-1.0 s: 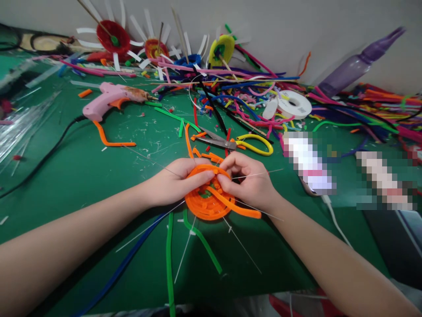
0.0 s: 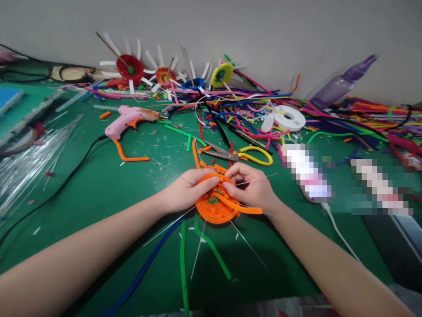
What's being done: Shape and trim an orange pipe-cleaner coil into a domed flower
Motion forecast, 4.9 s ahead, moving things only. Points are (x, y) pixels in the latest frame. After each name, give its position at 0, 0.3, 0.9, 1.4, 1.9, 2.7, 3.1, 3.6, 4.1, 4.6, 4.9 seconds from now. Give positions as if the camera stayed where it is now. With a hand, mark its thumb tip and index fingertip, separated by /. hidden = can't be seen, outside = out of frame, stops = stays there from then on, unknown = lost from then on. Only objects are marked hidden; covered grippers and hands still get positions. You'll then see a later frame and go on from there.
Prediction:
orange pipe-cleaner coil with wire spokes: (217, 198) (216, 196) (215, 189) (209, 177) (210, 178) (210, 181) (210, 183) (209, 179) (210, 182) (210, 182) (209, 179)
left hand: (225, 180)/(222, 190) (224, 179)/(221, 188) (219, 167)/(213, 179) (210, 158)/(216, 163) (214, 161)/(218, 166) (216, 165)/(222, 164) (220, 171)/(223, 170) (217, 168)/(221, 168) (218, 176)/(223, 173) (217, 177)/(222, 175) (216, 172)/(221, 168)
right hand: (222, 186)/(226, 183) (220, 184)/(226, 182) (224, 171)/(225, 168) (240, 167)/(237, 170) (243, 167)/(239, 169) (228, 186)/(222, 174) (227, 187)/(221, 175) (228, 187)/(223, 174) (227, 191)/(224, 179) (228, 189)/(226, 176) (230, 186)/(231, 175)

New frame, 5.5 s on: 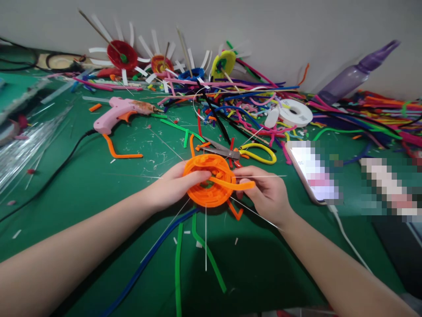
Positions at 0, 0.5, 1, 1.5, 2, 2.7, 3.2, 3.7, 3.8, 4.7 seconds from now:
orange pipe-cleaner coil with wire spokes: (208, 180) (209, 184) (210, 185) (211, 186) (212, 188) stops
left hand: (215, 172)/(221, 171) (218, 176)/(224, 175) (219, 178)/(225, 177) (219, 179)/(224, 179) (219, 182)/(225, 180) stops
right hand: (236, 179)/(226, 177) (230, 184)/(229, 188) (228, 187)/(227, 190) (227, 187)/(225, 191) (225, 189)/(229, 194) (224, 190)/(230, 195) (223, 191)/(231, 197) stops

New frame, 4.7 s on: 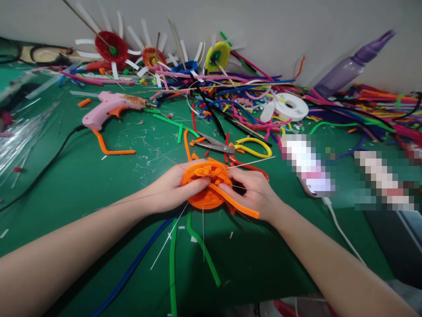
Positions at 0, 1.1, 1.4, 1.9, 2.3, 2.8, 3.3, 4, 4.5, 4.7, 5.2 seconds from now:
orange pipe-cleaner coil with wire spokes: (206, 184) (206, 183) (208, 182) (208, 184) (204, 181) (210, 198) (210, 200) (209, 202) (207, 200) (207, 201) (208, 203)
left hand: (213, 178)/(219, 174) (214, 179)/(221, 176) (215, 178)/(222, 173) (212, 175)/(220, 175) (210, 167)/(214, 169) (217, 184)/(221, 185) (217, 183)/(220, 191) (217, 182)/(217, 193) (214, 179)/(214, 193) (214, 179)/(210, 194) (215, 182)/(212, 197)
right hand: (217, 186)/(227, 192) (220, 183)/(228, 192) (220, 181)/(225, 191) (224, 190)/(226, 188) (233, 172)/(230, 167) (220, 190)/(221, 183) (223, 189)/(226, 190) (221, 187)/(224, 191) (218, 191)/(221, 185) (218, 189)/(221, 186) (220, 190)/(224, 192)

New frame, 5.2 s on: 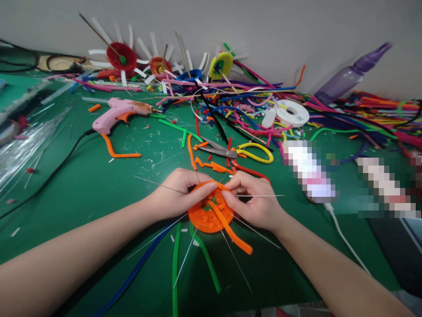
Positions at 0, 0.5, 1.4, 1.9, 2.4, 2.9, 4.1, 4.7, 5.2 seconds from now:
orange pipe-cleaner coil with wire spokes: (210, 207) (210, 205) (209, 200) (208, 200) (208, 195) (222, 178) (222, 158) (225, 149) (223, 160)
left hand: (218, 186)/(214, 200) (216, 185)/(221, 188) (216, 180)/(218, 185) (215, 180)/(217, 184) (214, 176)/(216, 179) (216, 172)/(216, 169) (212, 170)/(213, 159) (210, 164)/(211, 152) (209, 167)/(211, 159)
right hand: (223, 194)/(227, 196) (223, 194)/(226, 196) (221, 189)/(222, 189) (221, 190)/(221, 189) (221, 191)/(222, 188) (239, 174)/(238, 176) (245, 168)/(235, 157) (238, 173)/(235, 160) (240, 175)/(237, 163)

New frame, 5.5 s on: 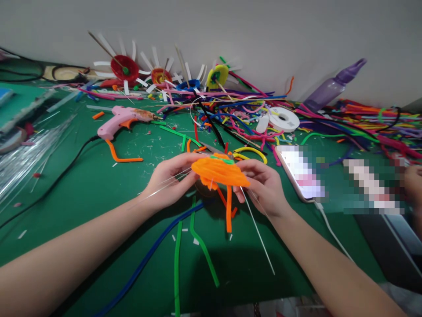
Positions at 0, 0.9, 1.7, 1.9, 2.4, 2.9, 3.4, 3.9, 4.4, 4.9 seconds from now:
orange pipe-cleaner coil with wire spokes: (220, 172) (222, 206) (218, 201) stops
left hand: (205, 173)/(208, 161) (210, 186)/(222, 179) (209, 177)/(212, 176) (212, 183)/(214, 174) (204, 181)/(218, 165) (216, 222)/(225, 155) (216, 219)/(229, 165) (217, 218)/(229, 173) stops
right hand: (238, 179)/(233, 168) (234, 175)/(226, 176) (231, 174)/(225, 173) (232, 173)/(225, 173) (237, 179)/(230, 159) (213, 233)/(210, 166) (213, 235)/(207, 175) (212, 230)/(206, 181) stops

